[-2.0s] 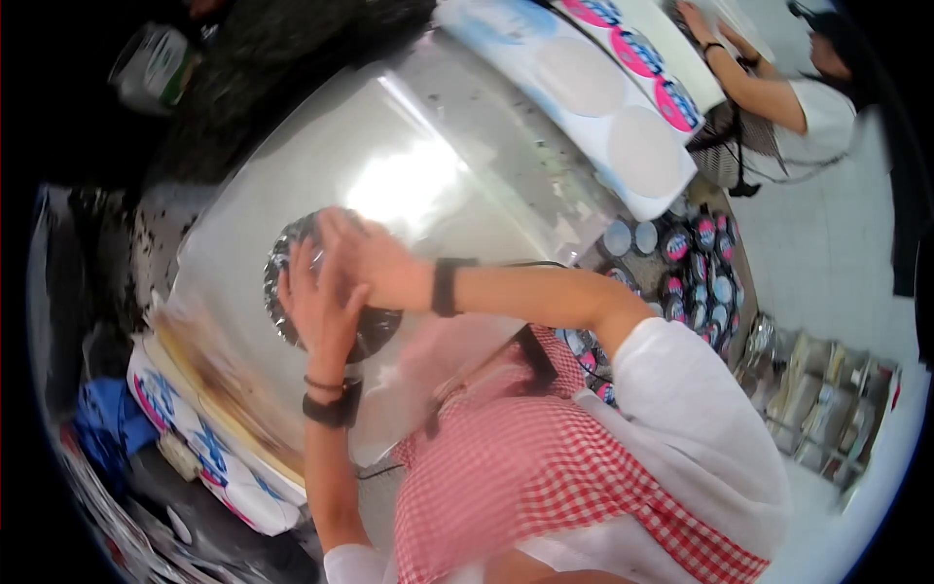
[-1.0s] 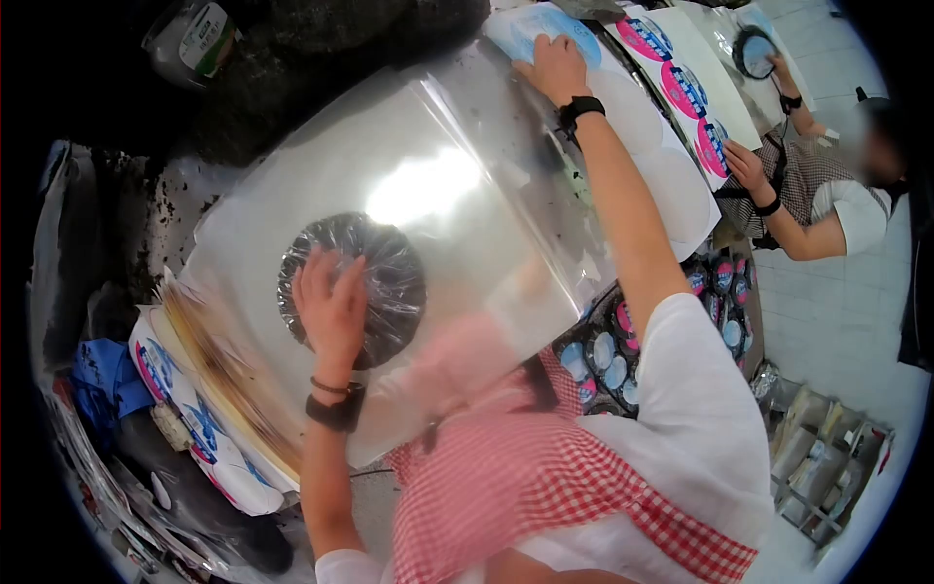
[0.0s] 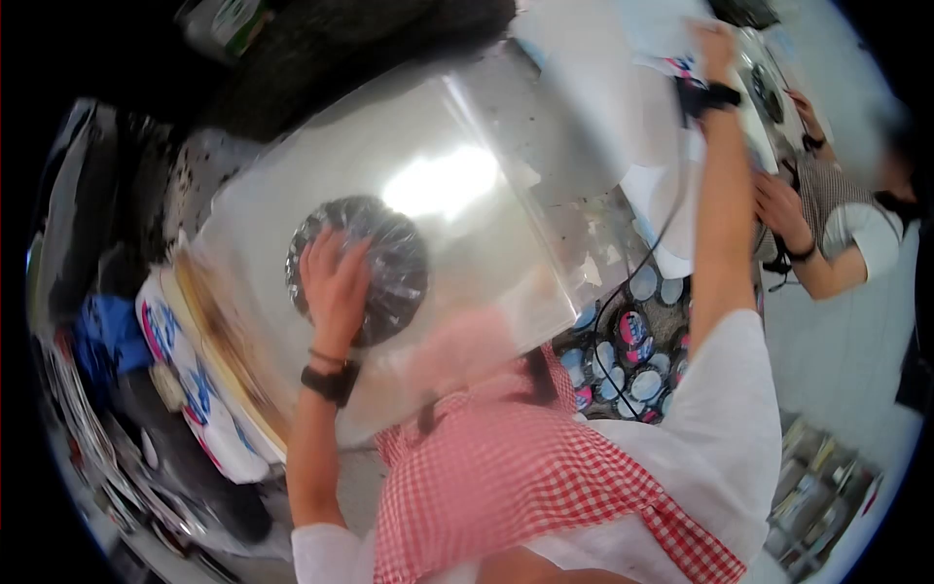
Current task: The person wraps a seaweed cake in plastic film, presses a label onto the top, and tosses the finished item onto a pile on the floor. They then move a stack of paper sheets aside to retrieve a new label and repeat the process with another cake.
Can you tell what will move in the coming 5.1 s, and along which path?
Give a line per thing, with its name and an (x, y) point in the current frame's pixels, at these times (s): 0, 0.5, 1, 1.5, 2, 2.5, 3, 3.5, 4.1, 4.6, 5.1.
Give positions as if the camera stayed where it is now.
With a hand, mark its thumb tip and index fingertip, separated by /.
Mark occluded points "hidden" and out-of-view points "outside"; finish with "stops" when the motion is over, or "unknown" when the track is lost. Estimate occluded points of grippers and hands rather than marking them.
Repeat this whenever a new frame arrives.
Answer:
plastic-wrapped round seaweed cake: (358, 272) (349, 278) (343, 282) (346, 280) (345, 273) (334, 289) (338, 280) (341, 277) stops
round light blue label: (664, 25) (306, 300) (291, 328) (305, 318) (301, 341) hidden hidden hidden hidden hidden hidden
small beige block: (166, 387) (166, 387) (166, 387) (166, 387) (166, 387) (166, 387) (165, 377) (165, 384) (165, 384) (164, 377) (140, 332)
stack of blue label sheets: (635, 117) (619, 131) stops
left hand: (360, 261)/(363, 238) (359, 265)/(349, 248) (368, 276)/(340, 249) (269, 325)/(256, 296) (341, 327)/(315, 303) (185, 395)/(164, 398) (172, 357)/(153, 362) (167, 413)/(145, 407) (166, 420)/(148, 406) (167, 392)/(150, 388) (168, 335)/(154, 319)
right hand: (678, 26)/(682, 25) (410, 273)/(358, 265) (347, 277)/(327, 242) (323, 294)/(303, 262) (398, 268)/(399, 224) (371, 316)/(354, 293) (373, 300)/(365, 294) (372, 289)/(365, 288) (379, 280)/(372, 278) (374, 290)/(365, 287) (377, 287)/(366, 285)

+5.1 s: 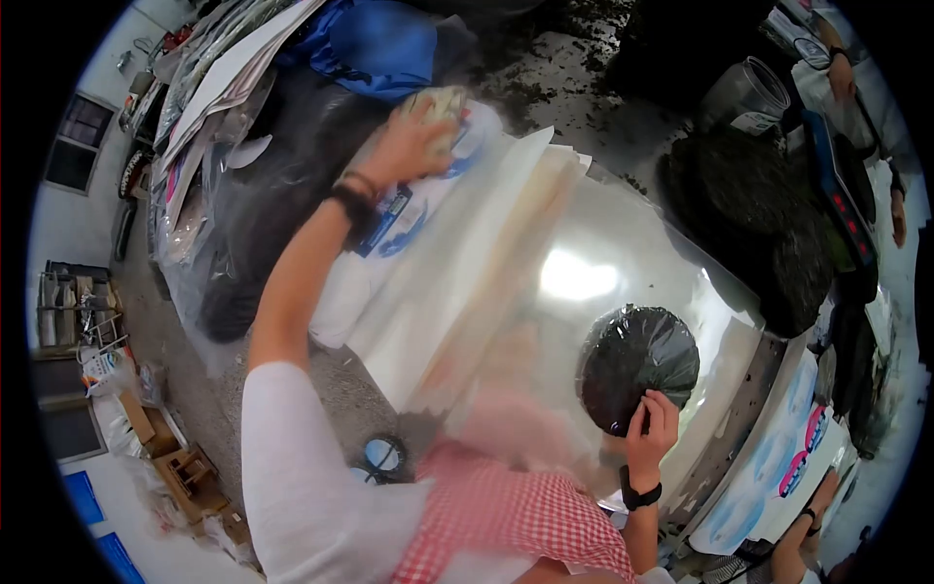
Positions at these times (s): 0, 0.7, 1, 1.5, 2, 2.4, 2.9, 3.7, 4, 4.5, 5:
round dark seaweed cake: hidden hidden hidden hidden hidden hidden hidden (754, 196) (702, 316) (633, 380) (636, 387)
round pink and blue label: (387, 218) (387, 218) (382, 213) (382, 205) (122, 212) (655, 372) (640, 364) hidden hidden hidden hidden
small beige block: (435, 115) (461, 88) stops
left hand: (447, 159)/(454, 131) (404, 246)/(396, 213) (407, 241)/(409, 224) (403, 235)/(404, 228) (168, 255)/(176, 241) (617, 407)/(644, 393) (626, 330)/(625, 283) (532, 365)/(592, 309) (613, 310)/(620, 285) (608, 370)/(596, 329) (512, 447)/(534, 436)
right hand: (645, 405)/(647, 399) (645, 406)/(646, 399) (644, 407)/(645, 400) (641, 413)/(645, 407) (669, 418)/(696, 397) (654, 408)/(683, 384) (660, 409)/(686, 382) (763, 219)/(757, 228) (724, 377)/(722, 370) (651, 408)/(691, 397) (606, 416)/(626, 388)

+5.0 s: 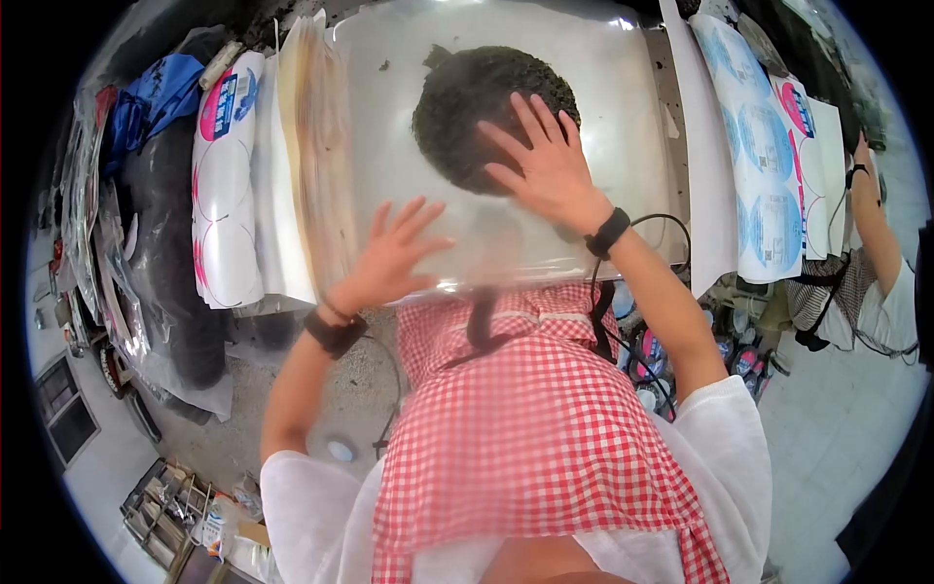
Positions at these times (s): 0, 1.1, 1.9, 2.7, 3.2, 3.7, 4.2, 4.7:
clear plastic film sheet: (499, 149) (495, 160) (515, 132) (506, 108) (495, 102) (493, 103) (496, 125) (497, 128)
left hand: (436, 270)/(446, 243) (434, 238)/(430, 235) (508, 137)/(473, 101) (502, 141)/(496, 102) (494, 126)/(486, 101) (500, 117)/(486, 84) (505, 128)/(488, 104) (489, 104)/(508, 75)
right hand: (491, 170)/(484, 128) (491, 162)/(487, 122) (701, 269)/(695, 243) (503, 145)/(510, 107) (502, 132)/(512, 101) (494, 121)/(501, 73) (492, 122)/(492, 93) (507, 149)/(514, 92)

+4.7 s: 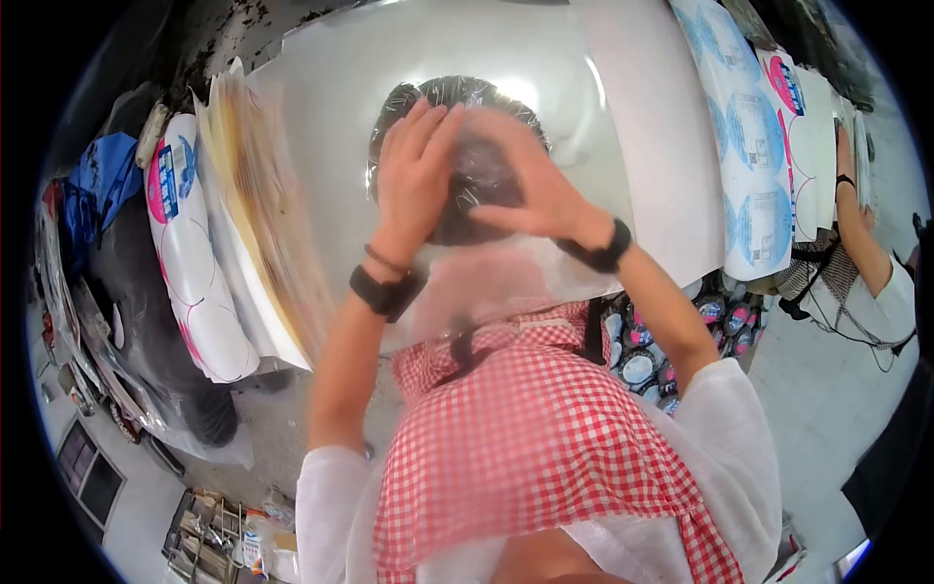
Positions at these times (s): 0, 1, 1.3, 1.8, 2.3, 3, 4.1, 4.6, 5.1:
round light blue label: (759, 231) (759, 231) (759, 231) (759, 231) (759, 222) (758, 223) (758, 219) (662, 188) (449, 159)
clear plastic film sheet: (458, 156) (464, 163) (465, 169) (468, 168) (472, 169) (470, 171) (470, 168) (459, 166) (455, 168)
stack of blue label sheets: (734, 139) (734, 139) (734, 139) (754, 172) (744, 152) (744, 152) (744, 152) (749, 155) (725, 130)
left hand: (445, 146)/(462, 111) (474, 153)/(474, 134) (472, 158)/(478, 132) (475, 154)/(478, 132) (475, 155)/(480, 132) (473, 155)/(476, 130) (472, 152)/(476, 126) (468, 153)/(448, 115) (475, 183)/(466, 154)
right hand: (472, 201)/(472, 133) (461, 120)/(467, 99) (666, 287)/(677, 261) (699, 300)/(704, 290) (736, 246)/(740, 241) (725, 241)/(749, 238) (731, 239)/(752, 234) (823, 289)/(828, 268) (507, 198)/(463, 183)

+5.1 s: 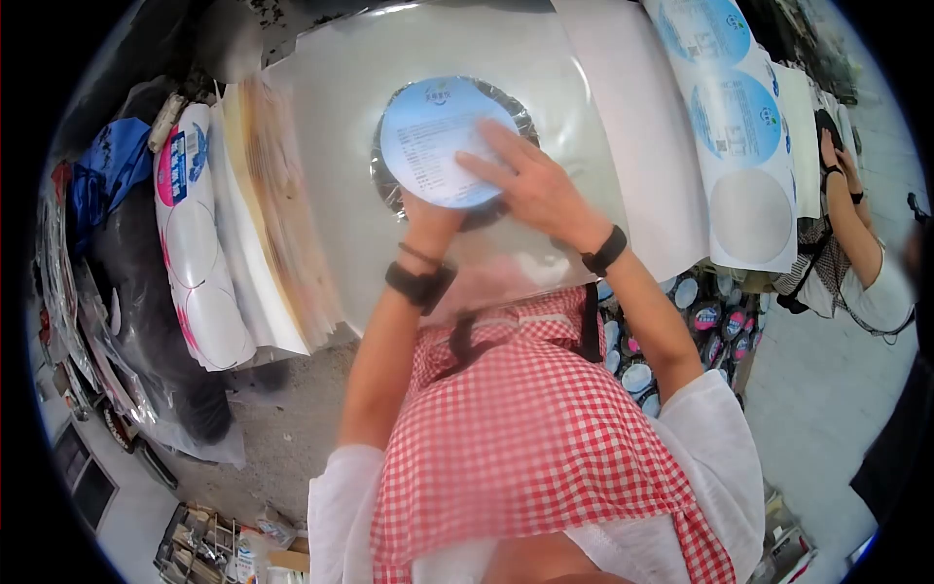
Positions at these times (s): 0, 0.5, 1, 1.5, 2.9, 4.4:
round dark seaweed cake: (454, 153) (450, 151) (453, 154) (446, 95) (447, 127) (457, 133)
round pink and blue label: (180, 162) (180, 162) (180, 162) (180, 162) (177, 163) (450, 129)
clear plastic film sheet: (454, 153) (450, 151) (453, 154) (446, 95) (447, 127) (457, 133)
left hand: (472, 167)/(464, 140) (426, 146)/(406, 116) (360, 165)/(345, 140) (292, 192)/(290, 178) (211, 158)/(209, 159) (394, 126)/(373, 101)
right hand: (502, 178)/(461, 161) (429, 131)/(424, 93) (425, 238)/(392, 198) (474, 169)/(460, 146) (452, 201)/(432, 157) (508, 150)/(531, 104)

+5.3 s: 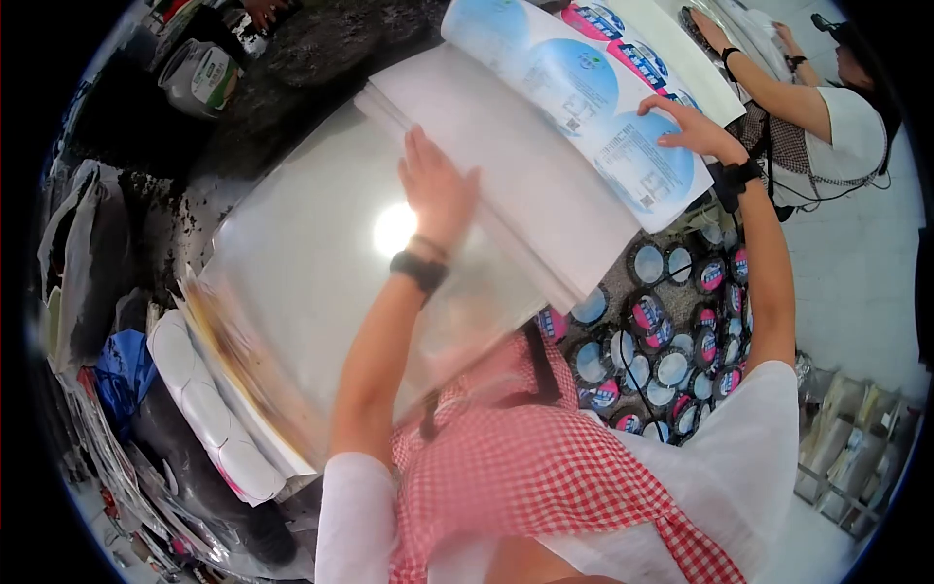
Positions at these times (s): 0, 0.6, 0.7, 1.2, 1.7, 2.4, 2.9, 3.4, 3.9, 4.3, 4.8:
stack of blue label sheets: (555, 120) (562, 110) (565, 104) (552, 118) (566, 114) (559, 117) (562, 108) (569, 117) (574, 112) (556, 113) (548, 117)
left hand: (482, 177)/(434, 147) (565, 124)/(519, 92) (620, 139)/(596, 92) (452, 154)/(411, 148) (592, 114)/(570, 119) (431, 165)/(392, 160) (496, 80)/(502, 84) (538, 58)/(506, 75) (570, 51)/(506, 59) (506, 79)/(499, 78) (457, 124)/(428, 105)
right hand: (663, 144)/(644, 116) (653, 151)/(640, 124) (656, 144)/(641, 118) (637, 153)/(637, 117) (639, 155)/(641, 117) (642, 149)/(631, 100) (646, 147)/(632, 95) (648, 147)/(625, 109) (621, 157)/(620, 133) (627, 132)/(621, 124) (628, 130)/(617, 105)

